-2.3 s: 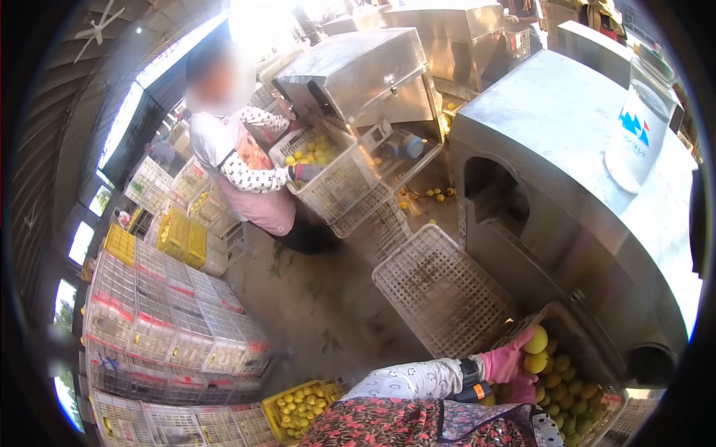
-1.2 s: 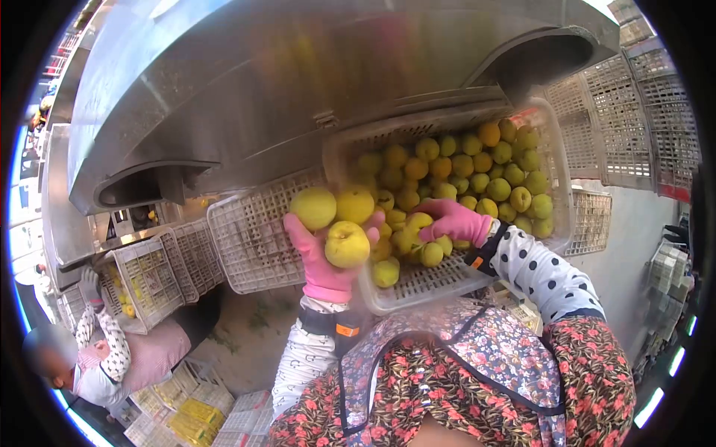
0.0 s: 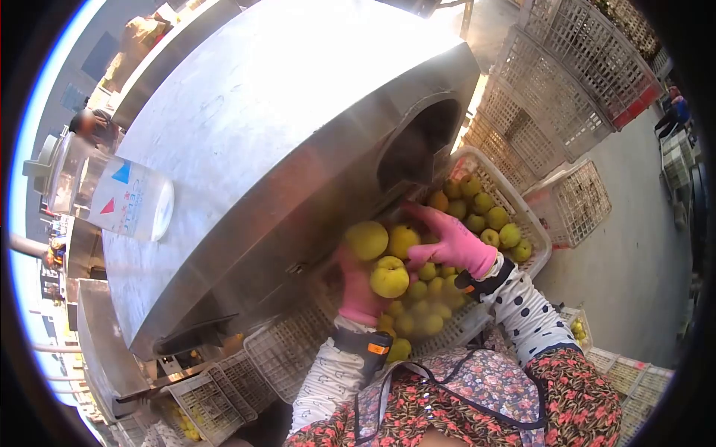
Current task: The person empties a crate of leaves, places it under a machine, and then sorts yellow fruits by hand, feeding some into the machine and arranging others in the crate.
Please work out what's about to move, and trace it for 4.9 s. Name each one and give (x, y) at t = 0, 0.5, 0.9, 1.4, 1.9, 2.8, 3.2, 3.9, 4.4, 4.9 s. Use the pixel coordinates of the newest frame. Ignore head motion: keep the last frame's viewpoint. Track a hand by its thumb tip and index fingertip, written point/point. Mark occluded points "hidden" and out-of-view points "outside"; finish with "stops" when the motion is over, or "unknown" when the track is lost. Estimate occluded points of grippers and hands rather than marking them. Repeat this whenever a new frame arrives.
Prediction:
yellow-green fruit: (366, 240) (374, 237) (384, 241) (414, 165) hidden hidden hidden hidden hidden hidden
yellow fruit: (403, 241) (422, 175) hidden hidden hidden hidden hidden hidden hidden hidden
yellow fruit: (389, 277) (394, 272) (393, 273) (387, 262) (399, 233) hidden hidden hidden hidden hidden
yellow fruit: hidden hidden hidden hidden hidden hidden hidden hidden (408, 256) (414, 166)
left hand: (348, 250)/(385, 229) (351, 238)/(393, 229) (401, 244)/(384, 231) (394, 245)/(378, 228) (385, 237)/(387, 219) (347, 298)/(341, 286) (378, 321)/(372, 302) (377, 333)/(378, 316) (423, 275)/(396, 244) (389, 269)/(385, 256)
right hand: (411, 254)/(405, 205) (417, 188)/(427, 155) (385, 150)/(401, 127) (410, 180)/(423, 153) (388, 255)/(401, 204) (401, 299)/(400, 278) (425, 277)/(410, 247) (389, 158)/(403, 134) (414, 274)/(418, 230) (410, 181)/(422, 143)

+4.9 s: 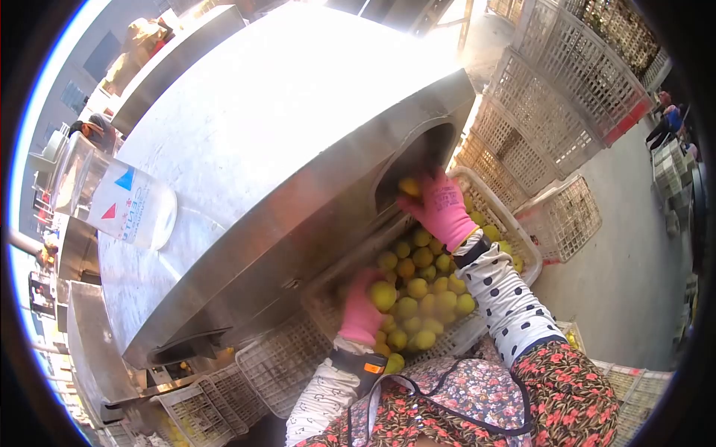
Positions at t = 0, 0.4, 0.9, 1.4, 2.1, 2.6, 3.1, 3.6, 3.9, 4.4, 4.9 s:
yellow-green fruit: (383, 295) (379, 266) (412, 187) hidden hidden hidden hidden hidden hidden hidden hidden
yellow-green fruit: hidden hidden hidden hidden hidden hidden (435, 257) (409, 180) hidden hidden hidden
yellow fruit: hidden hidden hidden hidden hidden hidden hidden hidden (407, 275) (422, 215) hidden
blemished green fruit: hidden hidden hidden hidden hidden hidden hidden hidden (401, 307) (399, 260) (399, 249)
left hand: (384, 286)/(380, 273) (369, 267)/(380, 256) (365, 263)/(380, 263) (373, 310)/(374, 308) (418, 313)/(409, 297) (418, 297)/(423, 303) (422, 344)/(422, 343) (422, 345)/(420, 338) (406, 283)/(419, 284) (415, 249)/(397, 233) (405, 257)/(400, 238)
right hand: (406, 201)/(418, 165) (396, 221)/(410, 169) (404, 197)/(419, 172) (412, 214)/(417, 200) (410, 205)/(426, 165) (416, 234)/(422, 211) (439, 273)/(428, 238) (396, 189)/(413, 167) (413, 239)/(414, 202) (412, 230)/(428, 187) (398, 266)/(401, 218)

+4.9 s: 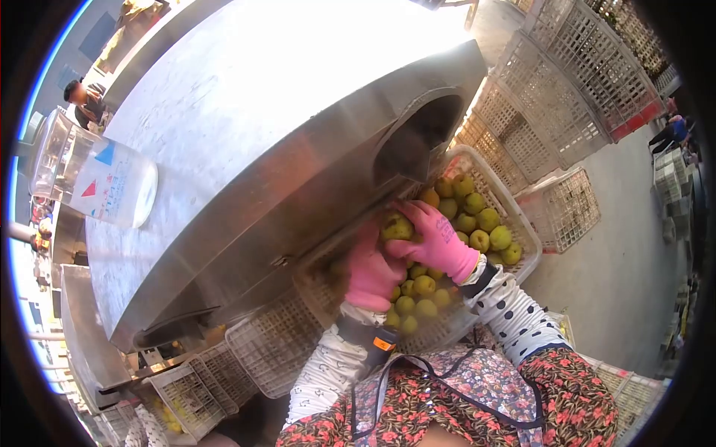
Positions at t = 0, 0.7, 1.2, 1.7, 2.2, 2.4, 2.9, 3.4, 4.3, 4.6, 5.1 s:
yellow-green fruit: hidden hidden (383, 246) (412, 161) hidden hidden hidden hidden hidden hidden hidden
orange-yellow fruit: (428, 198) (428, 198) (428, 198) (428, 198) (428, 198) (433, 194) (449, 180) (417, 166) hidden hidden hidden
left hand: (402, 237)/(398, 217) (355, 273)/(355, 259) (355, 270)/(357, 266) (402, 251)/(387, 237) (383, 272)/(376, 252) (384, 272)/(379, 253) (384, 274)/(379, 257) (385, 276)/(382, 251) (387, 226)/(416, 235) (377, 213)/(427, 221) (376, 227)/(399, 225)
right hand: (394, 247)/(399, 196) (427, 177)/(436, 155) (383, 259)/(385, 229) (401, 176)/(423, 145) (430, 207)/(434, 188) (432, 212)/(434, 192) (460, 184)/(445, 163) (407, 179)/(427, 142) (443, 221)/(451, 190) (435, 236)/(443, 187) (390, 143)/(405, 120)

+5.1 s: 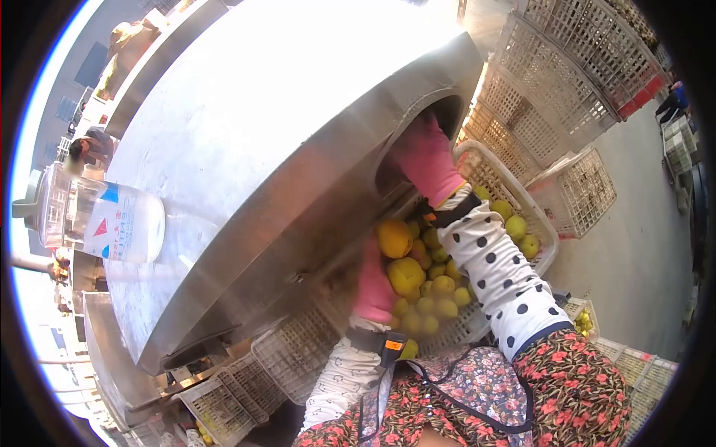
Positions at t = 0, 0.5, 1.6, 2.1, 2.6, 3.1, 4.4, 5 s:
orange-yellow fruit: (394, 238) (423, 173) hidden hidden hidden hidden hidden hidden
yellow fruit: hidden hidden hidden hidden (443, 198) (415, 171) hidden hidden
left hand: (379, 242)/(404, 236) (389, 224)/(404, 209) (388, 257)/(390, 248) (407, 243)/(396, 241) (419, 224)/(406, 232) (407, 237)/(416, 235) (394, 232)/(398, 211) (383, 267)/(381, 251)
right hand: (390, 151)/(402, 125) (419, 189)/(428, 150) (397, 171)/(413, 142) (428, 227)/(437, 208) (455, 201)/(444, 182) (414, 182)/(419, 147) (403, 247)/(400, 196) (396, 146)/(406, 122)

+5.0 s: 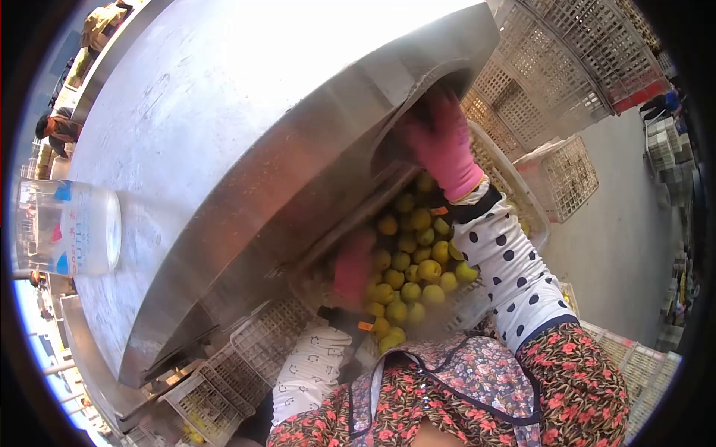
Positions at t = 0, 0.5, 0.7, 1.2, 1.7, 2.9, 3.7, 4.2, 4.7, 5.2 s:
yellow-green fruit: hidden (412, 220) (435, 203) hidden hidden hidden hidden hidden hidden hidden
orange-yellow fruit: hidden hidden hidden hidden hidden (379, 229) (418, 178) hidden hidden hidden
yellow fruit: hidden hidden hidden hidden hidden (405, 261) (410, 257) (397, 224) (417, 225) hidden
left hand: (369, 252)/(366, 235) (381, 271)/(378, 248) (380, 258)/(376, 235) (383, 265)/(378, 239) (383, 273)/(375, 241) (351, 227)/(407, 220) (376, 214)/(414, 208) (377, 229)/(394, 200) (398, 220)/(410, 195) (372, 263)/(371, 251)
right hand: (392, 120)/(405, 94) (415, 232)/(417, 210) (434, 216)/(432, 183) (410, 130)/(418, 101) (402, 217)/(405, 202) (426, 222)/(439, 173) (407, 199)/(424, 146) (399, 249)/(401, 189) (414, 251)/(411, 185) (386, 133)/(400, 106)

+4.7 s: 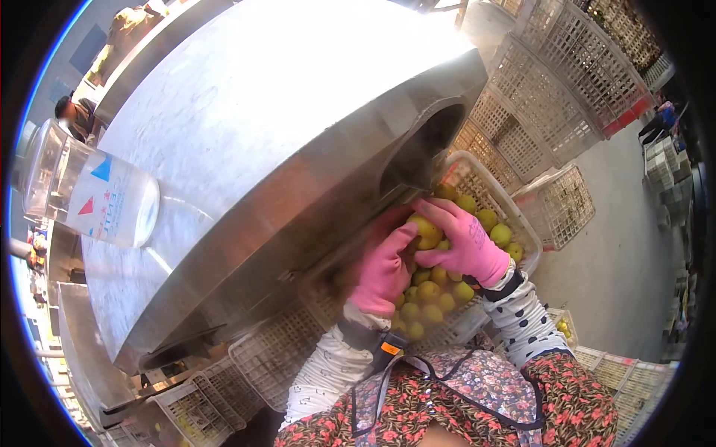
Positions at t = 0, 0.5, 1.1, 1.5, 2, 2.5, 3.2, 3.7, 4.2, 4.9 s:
yellow fruit: hidden hidden hidden hidden hidden hidden (406, 274) (403, 261) (400, 252) (416, 168)
left hand: (407, 226)/(417, 207) (378, 278)/(377, 269) (381, 280)/(373, 264) (390, 274)/(383, 251) (392, 293)/(381, 273) (399, 290)/(388, 276) (358, 228)/(414, 218) (425, 251)/(385, 214) (388, 242)/(391, 235) (383, 233)/(399, 232)
right hand: (419, 256)/(418, 197) (396, 160)/(409, 136) (391, 264)/(388, 251) (420, 200)/(440, 156) (444, 219)/(447, 202) (441, 221)/(442, 213) (451, 226)/(457, 182) (412, 188)/(418, 142) (394, 161)/(415, 130) (406, 178)/(425, 149)

